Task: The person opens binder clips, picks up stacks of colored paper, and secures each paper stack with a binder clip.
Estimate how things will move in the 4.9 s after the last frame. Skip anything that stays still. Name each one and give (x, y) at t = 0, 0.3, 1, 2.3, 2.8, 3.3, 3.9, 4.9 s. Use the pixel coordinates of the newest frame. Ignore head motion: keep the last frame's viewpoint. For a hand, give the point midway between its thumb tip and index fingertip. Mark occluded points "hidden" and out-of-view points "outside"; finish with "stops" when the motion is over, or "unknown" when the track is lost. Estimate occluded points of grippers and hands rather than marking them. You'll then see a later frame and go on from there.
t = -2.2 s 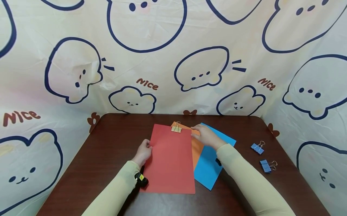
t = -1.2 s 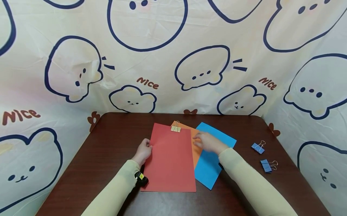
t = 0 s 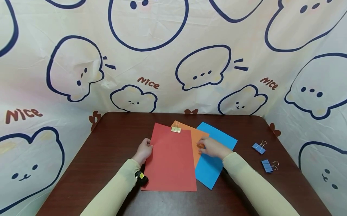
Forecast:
red paper stack with yellow binder clip: (171, 157) (171, 157) (171, 157) (164, 157) (164, 157) (164, 156) (163, 156) (151, 151)
left hand: (149, 145) (149, 144) (149, 144) (143, 144) (153, 151) (163, 167) (160, 167) (149, 161)

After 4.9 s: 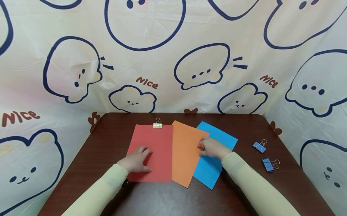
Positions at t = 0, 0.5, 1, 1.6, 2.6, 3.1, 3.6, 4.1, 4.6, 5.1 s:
red paper stack with yellow binder clip: (150, 151) (145, 148) (140, 146) (136, 144) (136, 144) (135, 144) (131, 142) (126, 139) (122, 137) (120, 136)
left hand: (148, 161) (144, 158) (140, 155) (135, 153) (137, 153) (143, 157) (138, 155) (133, 151) (129, 149) (126, 148)

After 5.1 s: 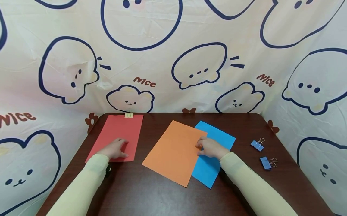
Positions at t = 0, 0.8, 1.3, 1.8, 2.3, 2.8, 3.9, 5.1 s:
left hand: (124, 149) (126, 148) (139, 148) (153, 155) (157, 165) stops
right hand: (193, 150) (192, 150) (193, 149) (193, 147) (192, 148) (192, 151) (198, 152) (241, 140)

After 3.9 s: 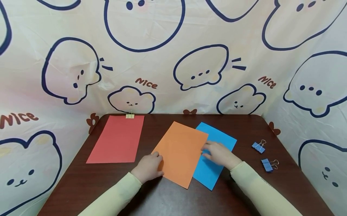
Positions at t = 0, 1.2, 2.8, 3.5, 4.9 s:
blue binder clip: (259, 147) hidden (258, 148) (258, 149) (243, 146)
right hand: (199, 153) (242, 141) (261, 145) (260, 144) (242, 144)

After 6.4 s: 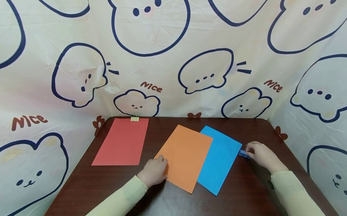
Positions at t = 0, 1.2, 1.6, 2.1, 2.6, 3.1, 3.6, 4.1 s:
blue binder clip: (245, 154) (242, 152) (238, 154) (236, 155) (236, 156) (237, 156) (236, 156) (234, 154)
right hand: (243, 155) (239, 152) (237, 152) (234, 154) stops

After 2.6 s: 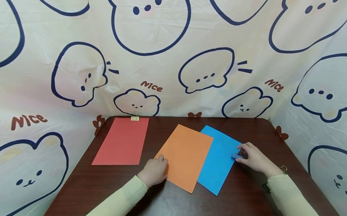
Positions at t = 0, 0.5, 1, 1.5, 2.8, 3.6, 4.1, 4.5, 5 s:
blue binder clip: (237, 156) (237, 156) (236, 156) (234, 153) (230, 151) (224, 154) (220, 157) stops
left hand: (163, 170) (163, 170) (163, 170) (163, 171) (164, 163) (166, 147) stops
right hand: (233, 154) (233, 154) (234, 154) (233, 152) (228, 152) (223, 154) (219, 157) stops

